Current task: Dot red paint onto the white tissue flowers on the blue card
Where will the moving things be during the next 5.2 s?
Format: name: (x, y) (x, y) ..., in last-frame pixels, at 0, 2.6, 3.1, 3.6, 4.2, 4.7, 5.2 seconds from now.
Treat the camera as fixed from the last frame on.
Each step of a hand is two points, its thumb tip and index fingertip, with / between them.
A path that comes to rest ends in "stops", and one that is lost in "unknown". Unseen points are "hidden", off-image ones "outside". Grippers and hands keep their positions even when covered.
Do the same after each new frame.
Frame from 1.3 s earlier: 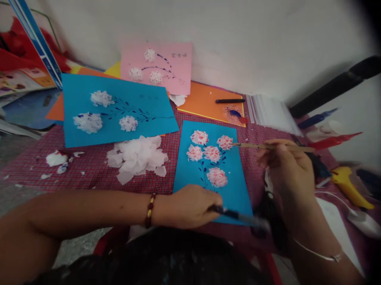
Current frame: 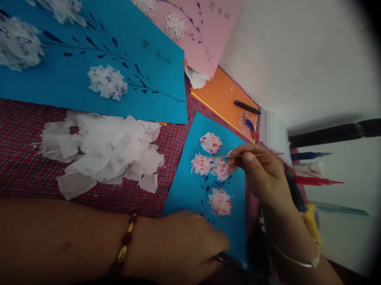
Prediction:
thin wooden stick: (245, 155) (309, 139) (291, 135) (292, 136) (245, 132) (236, 130) (245, 131)
black marker pen with grey cap: (233, 265) hidden hidden (220, 230) (224, 253) (221, 252) hidden
right hand: (244, 154)/(232, 156) (318, 137)/(302, 138) (295, 132)/(283, 133) (305, 132)/(291, 133) (247, 123)/(238, 131) (235, 125)/(225, 132) (242, 130)/(235, 137)

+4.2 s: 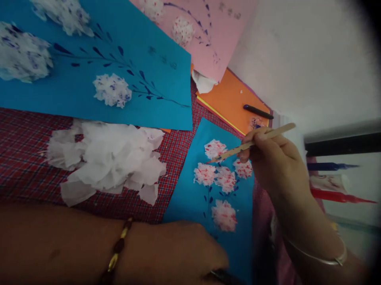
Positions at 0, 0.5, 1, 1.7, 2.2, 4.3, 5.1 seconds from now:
thin wooden stick: (253, 143) (243, 141) (253, 144) (247, 144) (251, 150) (288, 282) (260, 223)
black marker pen with grey cap: (225, 277) (221, 275) hidden hidden (233, 282) hidden (200, 117)
right hand: (256, 134)/(245, 142) (242, 136)/(231, 143) (249, 143)/(241, 150) (247, 141)/(237, 145) (245, 149)/(236, 153) outside (253, 220)/(240, 213)

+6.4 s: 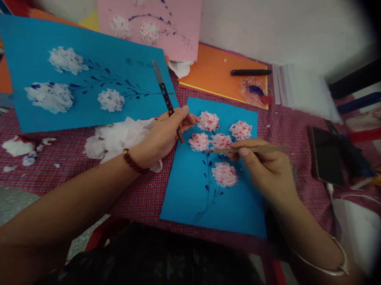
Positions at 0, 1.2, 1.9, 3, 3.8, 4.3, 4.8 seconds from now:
thin wooden stick: (247, 150) (244, 157) (249, 161) (259, 149) (257, 148) (256, 146) (277, 144)
black marker pen with grey cap: (167, 100) (170, 96) (172, 96) (166, 86) (180, 95) stops
left hand: (187, 107)/(192, 123) (192, 109)/(194, 124) (191, 112)/(194, 124) (190, 108)/(191, 124) (195, 116)/(192, 130) stops
right hand: (240, 148)/(231, 149) (233, 159)/(223, 154) (235, 164)/(225, 157) (253, 148)/(242, 148) (247, 149)/(235, 146) (247, 148)/(238, 142) (269, 141)/(255, 140)

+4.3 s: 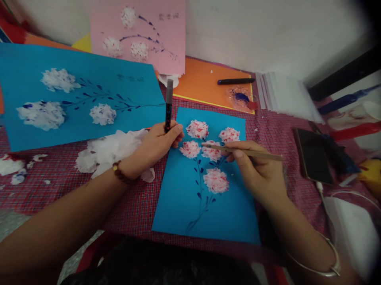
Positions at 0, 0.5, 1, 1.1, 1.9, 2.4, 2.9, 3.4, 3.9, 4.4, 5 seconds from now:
thin wooden stick: (242, 151) (258, 149) (264, 151) (260, 151) (246, 155) (247, 155) (240, 150) (237, 140) (239, 139) (260, 143) (270, 147)
black marker pen with grey cap: (168, 108) (169, 107) (169, 107) (167, 106) (173, 108) (173, 109) (176, 108) (176, 108) (178, 109) (176, 113) (174, 113)
right hand: (234, 154)/(225, 148) (252, 147)/(239, 145) (255, 148)/(244, 152) (252, 148)/(242, 151) (235, 156)/(228, 152) (239, 155)/(231, 153) (231, 151)/(223, 148) (227, 140)/(220, 141) (233, 138)/(226, 140) (252, 143)/(244, 141) (256, 148)/(244, 147)

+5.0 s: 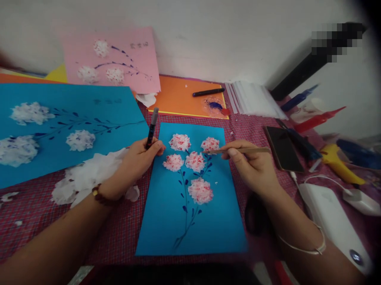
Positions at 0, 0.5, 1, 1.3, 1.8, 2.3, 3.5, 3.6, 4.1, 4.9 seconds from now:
thin wooden stick: (238, 150) (238, 151) (239, 150) (237, 152) (233, 150) (234, 150) (225, 149) (230, 150) (240, 146) (236, 153)
right hand: (227, 152)/(218, 152) (229, 151)/(221, 153) (231, 150)/(223, 155) (229, 150)/(223, 159) (229, 149)/(221, 153) (228, 149)/(220, 154) (223, 148)/(216, 153) (224, 148)/(217, 154) (234, 144)/(226, 149) (228, 152)/(225, 157)

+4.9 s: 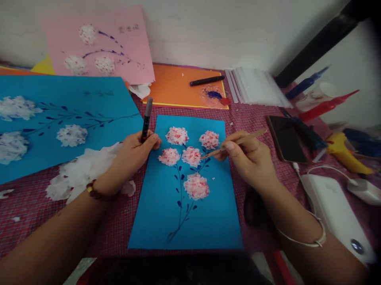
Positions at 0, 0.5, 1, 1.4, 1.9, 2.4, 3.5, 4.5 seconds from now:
thin wooden stick: (235, 144) (234, 144) (233, 145) (230, 147) (235, 145) (239, 143) (241, 141) (227, 160)
right hand: (226, 143)/(223, 149) (225, 143)/(221, 149) (224, 144)/(221, 150) (218, 148)/(217, 153) (225, 146)/(222, 149) (228, 144)/(224, 147) (229, 142)/(225, 145) (215, 165)/(212, 171)

